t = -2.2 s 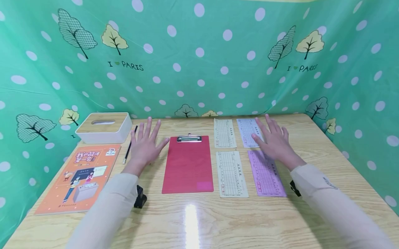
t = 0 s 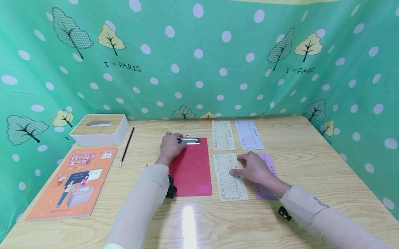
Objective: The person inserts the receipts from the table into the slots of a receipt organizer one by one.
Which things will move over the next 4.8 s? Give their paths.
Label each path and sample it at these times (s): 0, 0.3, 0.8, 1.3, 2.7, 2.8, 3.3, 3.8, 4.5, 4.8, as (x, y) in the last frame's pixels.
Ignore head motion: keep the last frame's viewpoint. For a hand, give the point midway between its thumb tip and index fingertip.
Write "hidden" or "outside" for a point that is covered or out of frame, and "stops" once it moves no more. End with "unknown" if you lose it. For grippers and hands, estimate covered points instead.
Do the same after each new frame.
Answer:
right hand: (233, 166) (233, 166) (233, 167) (233, 168) (232, 168) (233, 168) (234, 174) (236, 175) (238, 171) (239, 168)

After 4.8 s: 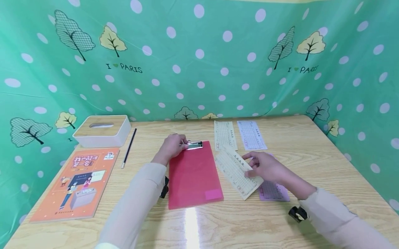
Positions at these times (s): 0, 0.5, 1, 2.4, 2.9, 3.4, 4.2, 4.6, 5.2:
red clipboard: (193, 174) (194, 175) (190, 186) (195, 189) (195, 185) (195, 179) stops
cream paper receipt: (238, 172) (234, 162) (206, 174) (196, 174) (195, 168) (194, 162) (194, 158) stops
right hand: (242, 168) (239, 155) (213, 170) (202, 173) (200, 168) (200, 162) (198, 158) stops

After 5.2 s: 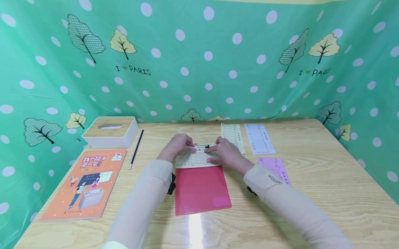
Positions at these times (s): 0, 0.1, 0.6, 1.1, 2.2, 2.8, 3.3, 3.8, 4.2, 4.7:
right hand: (203, 158) (204, 158) (204, 159) (204, 159) (204, 160) (206, 164) (206, 165) (206, 165) (206, 165) (214, 162)

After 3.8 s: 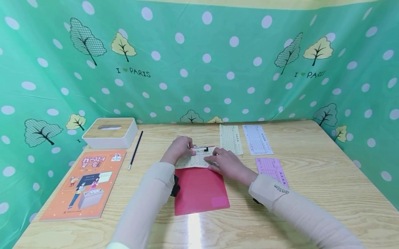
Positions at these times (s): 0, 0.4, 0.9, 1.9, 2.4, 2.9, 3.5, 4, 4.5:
purple paper receipt: (272, 172) (272, 172) (272, 172) (272, 172) (272, 172) (276, 182) stops
right hand: (204, 165) (204, 165) (212, 162) (272, 160) (282, 173) (279, 181) (279, 180) (279, 178) (283, 179)

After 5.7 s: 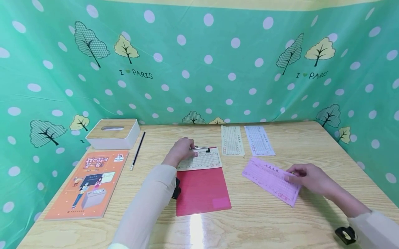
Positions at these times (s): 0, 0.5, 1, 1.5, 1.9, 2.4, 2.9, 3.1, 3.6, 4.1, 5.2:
red clipboard: (201, 180) (202, 180) (201, 180) (203, 190) (203, 188) (202, 185) (202, 184) (202, 184) (201, 182) stops
purple paper receipt: (272, 180) (255, 164) (229, 166) (211, 171) (204, 170) (201, 168) (200, 167) (200, 167) (199, 166) (198, 161) (199, 160)
right hand: (285, 179) (268, 161) (239, 161) (221, 164) (214, 163) (210, 163) (207, 161) (206, 163) (206, 161) (206, 157) (209, 155)

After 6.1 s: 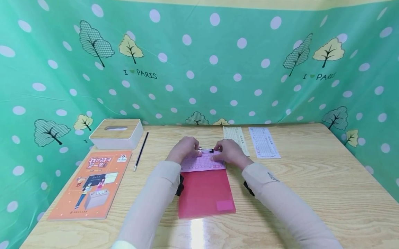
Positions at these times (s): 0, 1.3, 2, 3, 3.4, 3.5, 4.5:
cream paper receipt: (236, 137) (236, 137) (236, 141) (236, 141) (238, 141) (238, 139) (223, 168)
right hand: (211, 156) (218, 147) (243, 142) (244, 150) (247, 143) (249, 142) (237, 162)

